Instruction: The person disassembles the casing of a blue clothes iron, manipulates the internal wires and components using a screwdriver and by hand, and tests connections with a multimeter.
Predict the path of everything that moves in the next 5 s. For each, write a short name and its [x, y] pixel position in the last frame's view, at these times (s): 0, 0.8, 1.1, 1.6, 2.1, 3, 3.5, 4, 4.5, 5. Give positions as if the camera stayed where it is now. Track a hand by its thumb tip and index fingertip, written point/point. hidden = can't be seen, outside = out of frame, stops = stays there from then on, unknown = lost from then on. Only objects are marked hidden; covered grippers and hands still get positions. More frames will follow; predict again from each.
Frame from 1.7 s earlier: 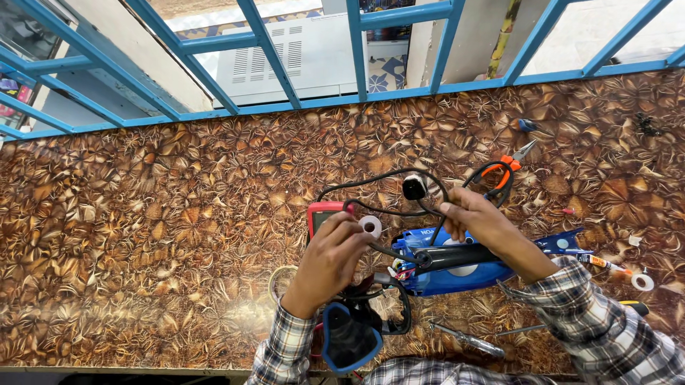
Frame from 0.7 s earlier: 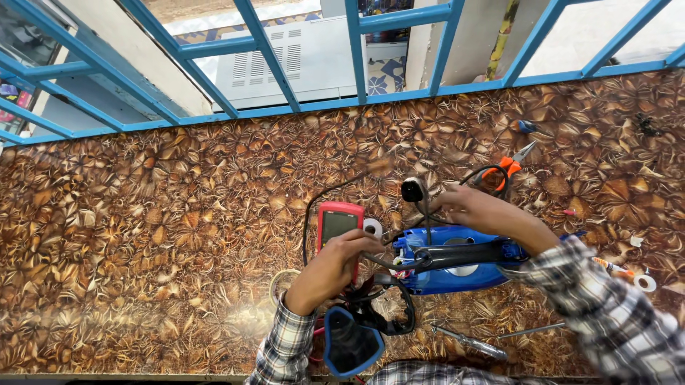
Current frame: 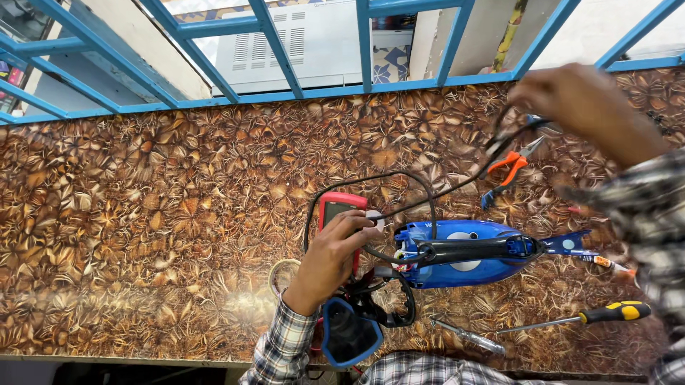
black power cord with plug: [430, 197] [422, 182] [415, 180] [396, 194] [415, 173] [388, 196] [390, 195] [394, 174] [394, 149] [435, 162]
left hand: [359, 238]/[379, 233] [402, 266]/[400, 276] [432, 279]/[428, 259] [465, 313]/[455, 287] [397, 289]/[397, 258] [423, 280]/[419, 279] [405, 282]/[402, 269] [424, 293]/[423, 282] [429, 278]/[417, 268] [396, 265]/[402, 254]
right hand: [517, 94]/[514, 106] [442, 109]/[433, 111] [431, 196]/[453, 202] [404, 224]/[404, 217] [450, 167]/[450, 161] [409, 241]/[386, 222] [400, 260]/[393, 263] [419, 243]/[408, 260] [418, 200]/[411, 201] [463, 173]/[442, 164]

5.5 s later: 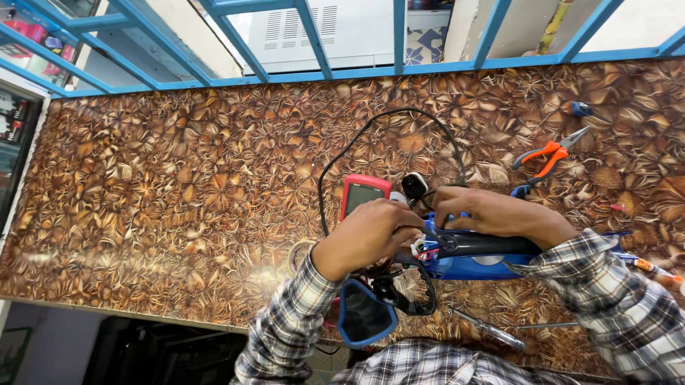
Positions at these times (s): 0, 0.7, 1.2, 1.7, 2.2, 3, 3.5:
black power cord with plug: [439, 134] [439, 125] [414, 110] [430, 119] [462, 116] [466, 107] [466, 103]
left hand: [420, 233]/[419, 235] [403, 220]/[412, 213] [322, 205]/[316, 206] [316, 185]/[315, 187] [361, 179]/[361, 164] [384, 224]/[396, 234] [377, 221]/[391, 239]
right hand: [446, 226]/[439, 229] [462, 207]/[459, 210] [456, 198]/[468, 210] [470, 181]/[473, 194] [475, 212]/[467, 211] [423, 202]/[441, 206] outside/[572, 12]

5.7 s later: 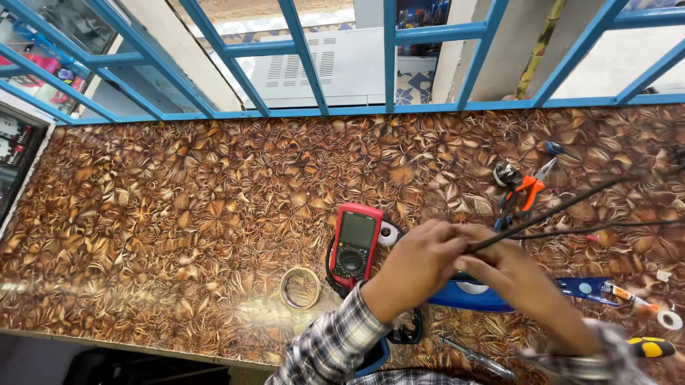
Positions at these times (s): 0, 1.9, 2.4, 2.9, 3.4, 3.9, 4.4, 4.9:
black power cord with plug: [557, 210] [577, 220] [589, 214] [618, 214] [617, 215] [616, 217] [608, 213] [584, 209]
blue clothes iron: [476, 287] [476, 287] [476, 287] [476, 287] [476, 287] [476, 287] [476, 287] [482, 260]
black plastic casing frame: [405, 324] [405, 324] [405, 324] [387, 298] [395, 326] [384, 312] [384, 301] [384, 301]
left hand: [466, 256]/[463, 249] [371, 266]/[373, 240] [379, 258]/[379, 234] [370, 305]/[378, 269] [384, 292]/[376, 302] [371, 273]/[362, 289] [376, 265]/[371, 247] [522, 285]/[538, 268]
right hand: [460, 262]/[452, 232] [682, 228]/[680, 218] [486, 293]/[469, 268] [535, 238]/[508, 247] [550, 231]/[522, 240] [566, 227]/[536, 234] [549, 235]/[542, 239] [546, 252]/[536, 256]

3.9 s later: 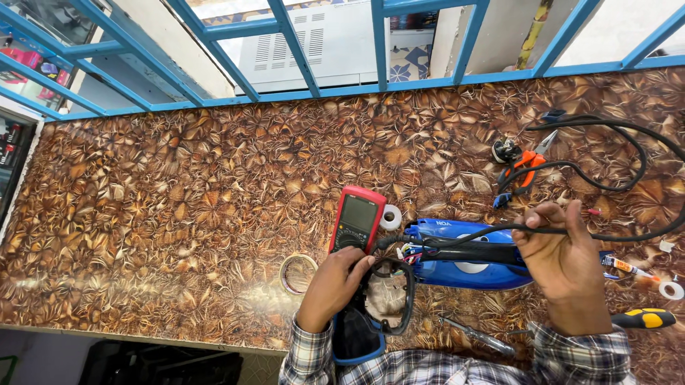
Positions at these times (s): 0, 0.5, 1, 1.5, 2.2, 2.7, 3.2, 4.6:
black power cord with plug: [626, 189] [619, 185] [599, 175] stops
blue clothes iron: [471, 255] [471, 255] [497, 235] [502, 237] [482, 236] [479, 236] [478, 240] [488, 251]
left hand: [373, 258]/[365, 275] [378, 250]/[373, 232] [529, 264]/[545, 246] [500, 281]/[492, 248] [492, 288]/[486, 257] [517, 293]/[497, 241] [482, 279]/[477, 244] [564, 308]/[566, 304]
right hand: [575, 202]/[543, 211] [556, 212]/[549, 216] [553, 229]/[543, 233] [574, 257]/[561, 232] [547, 223]/[533, 219] [495, 188]/[498, 174] [512, 185]/[501, 182] [551, 312]/[554, 302]

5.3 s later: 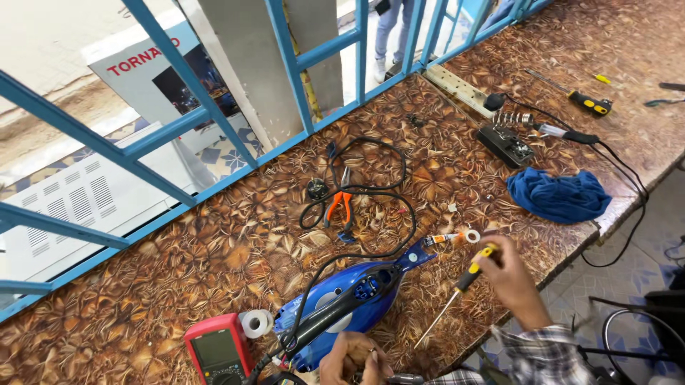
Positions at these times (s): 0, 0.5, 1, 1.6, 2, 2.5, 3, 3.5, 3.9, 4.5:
long screwdriver with yellow and black handle: [459, 290] [497, 298] [495, 317] [482, 328] [484, 324] [487, 319] [485, 325] [483, 315] [480, 333] [468, 314]
left hand: [373, 354]/[381, 356] [364, 341]/[363, 336] [365, 343]/[363, 335] [361, 337]/[362, 331] [368, 341]/[370, 333] [365, 342]/[365, 334] [360, 339]/[361, 330] [361, 344]/[360, 335] [352, 339]/[356, 331] [351, 344]/[351, 334]
right hand: [480, 258]/[482, 247] [571, 289]/[573, 266] [568, 296]/[544, 295] [573, 343]/[573, 305] [552, 338]/[551, 316] [581, 326]/[582, 298] [581, 327]/[577, 300] [566, 301]/[563, 282] [572, 347]/[569, 319] [523, 301]/[522, 281]

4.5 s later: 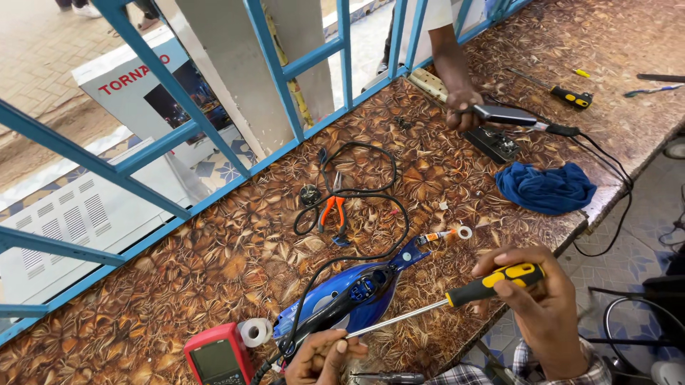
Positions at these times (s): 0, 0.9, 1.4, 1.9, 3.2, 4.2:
blue clothes iron: [336, 307] [335, 305] [336, 304] [336, 303] hidden [323, 293]
long screwdriver with yellow and black handle: [449, 301] [489, 256] [431, 274] [386, 261] hidden hidden
left hand: [344, 342]/[344, 332] [381, 309]/[349, 288] [380, 313]/[347, 303] [383, 314]/[349, 303] unknown
right hand: [501, 285]/[500, 266] [560, 238]/[578, 210] [475, 271]/[464, 249] [430, 274]/[421, 224] [378, 295]/[385, 275] [336, 303]/[348, 301]

